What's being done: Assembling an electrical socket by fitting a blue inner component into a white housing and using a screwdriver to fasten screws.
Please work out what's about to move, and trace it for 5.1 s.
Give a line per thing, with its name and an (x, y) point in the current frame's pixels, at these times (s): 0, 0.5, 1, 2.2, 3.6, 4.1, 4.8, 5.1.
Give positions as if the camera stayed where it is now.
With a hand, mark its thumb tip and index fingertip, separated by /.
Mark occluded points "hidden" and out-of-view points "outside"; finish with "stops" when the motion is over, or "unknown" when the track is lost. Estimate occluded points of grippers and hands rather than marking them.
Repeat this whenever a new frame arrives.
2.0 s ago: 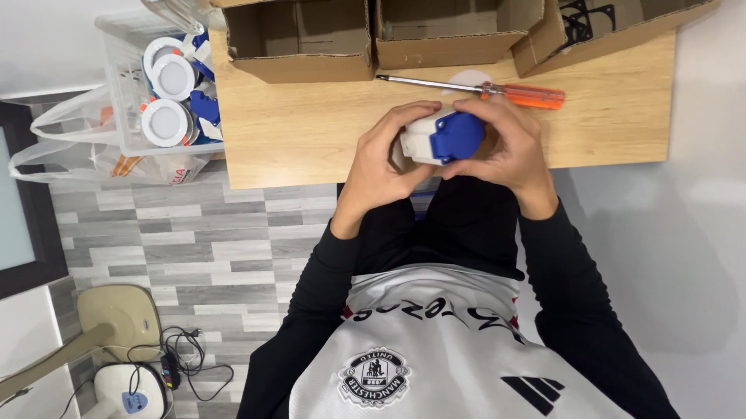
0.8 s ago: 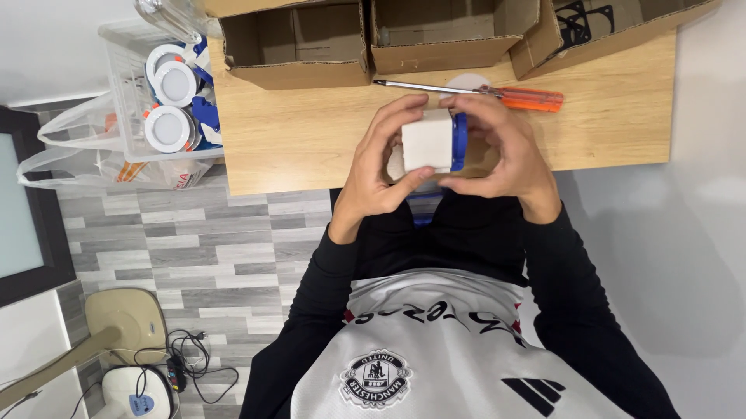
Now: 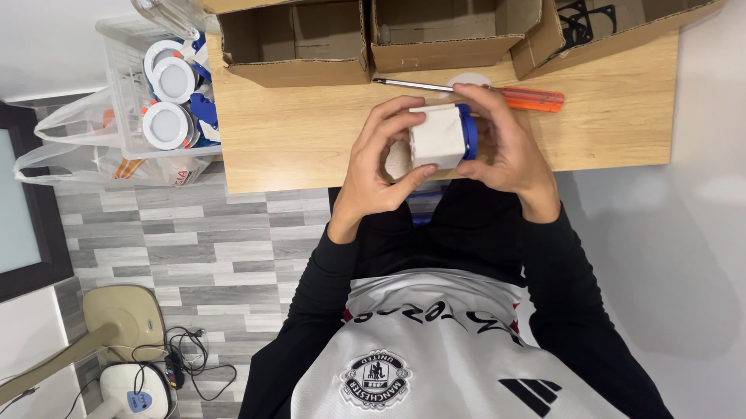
left hand: (436, 166)/(421, 111) (433, 164)/(419, 120) (433, 164)/(424, 130) (434, 167)/(432, 116) (441, 170)/(423, 115) (435, 166)/(417, 104) (433, 163)/(425, 107) (432, 171)/(427, 112)
right hand: (454, 172)/(459, 85) (467, 149)/(454, 103) (462, 156)/(452, 105) (449, 167)/(455, 93) (443, 174)/(451, 97) (442, 179)/(452, 97) (441, 171)/(447, 100) (450, 166)/(456, 97)

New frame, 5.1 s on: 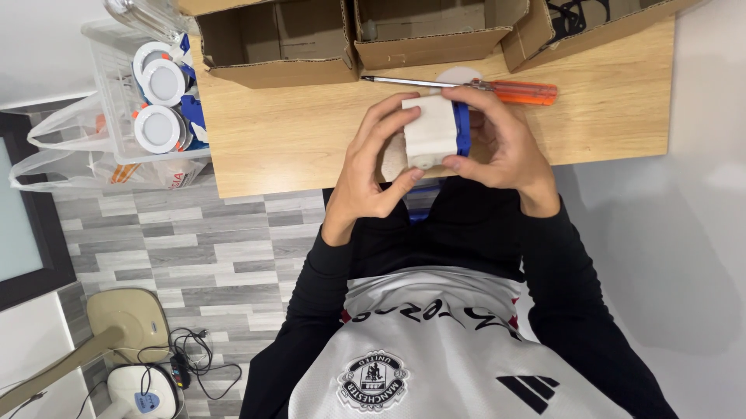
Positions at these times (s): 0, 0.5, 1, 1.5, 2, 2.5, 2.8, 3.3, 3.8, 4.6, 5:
white socket housing with blue cap: (435, 132) (432, 133) (431, 130) (423, 141) (197, 181) (164, 114) (193, 100) hidden hidden hidden hidden
left hand: (425, 168)/(418, 108) (431, 164)/(419, 113) (429, 155)/(417, 107) (408, 160)/(394, 125) (209, 202)/(160, 148) (167, 111)/(150, 105) (197, 94)/(184, 90) unknown
right hand: (444, 162)/(448, 91) (434, 158)/(439, 85) (431, 167)/(453, 92) (429, 156)/(427, 103) (433, 153)/(426, 120) (421, 150)/(414, 123) (420, 151)/(414, 124) (419, 164)/(412, 137) (416, 162)/(410, 136) (413, 163)/(409, 140) (419, 157)/(414, 140)

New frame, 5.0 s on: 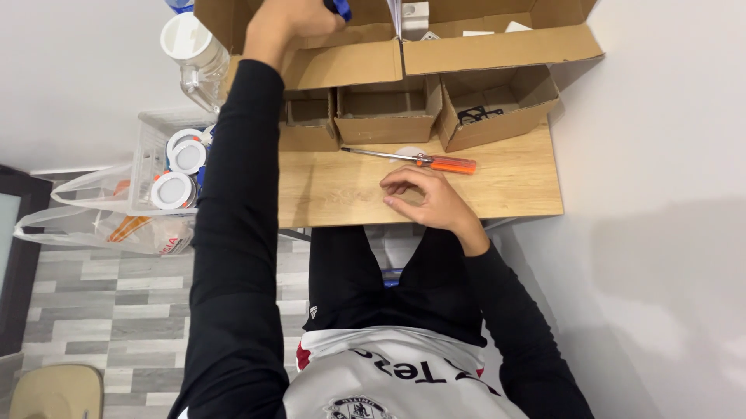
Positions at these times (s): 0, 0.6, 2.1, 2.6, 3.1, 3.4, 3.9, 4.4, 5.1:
blue socket insert with black terminal block: (339, 8) (334, 161) (392, 187) (397, 194) (399, 204) (391, 203) (392, 196) stops
black rubber gasket: hidden hidden hidden hidden hidden (441, 166) (396, 196) stops
left hand: (331, 23)/(317, 16) (354, 178)/(338, 132) (401, 212)/(394, 169) (403, 221)/(397, 171) (404, 232)/(395, 183) (383, 207)/(374, 183) (384, 198)/(387, 204) (379, 184)/(386, 195) (380, 189)/(389, 200)
right hand: (384, 200)/(381, 187) (481, 100)/(485, 101) unknown

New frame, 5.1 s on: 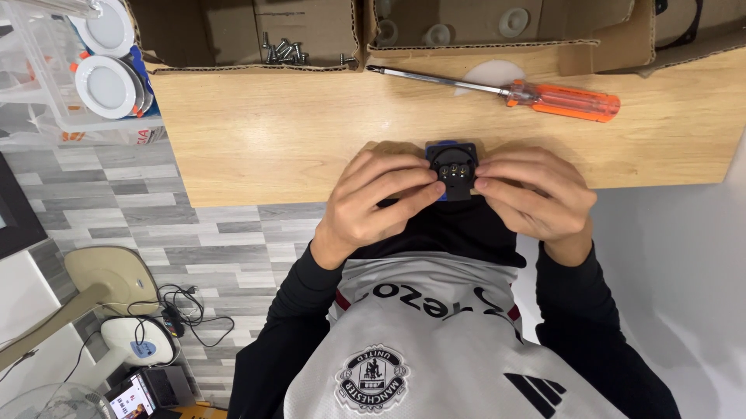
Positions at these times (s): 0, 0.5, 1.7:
left hand: (436, 177)/(449, 193) (435, 182)/(447, 193) (428, 194)/(439, 197)

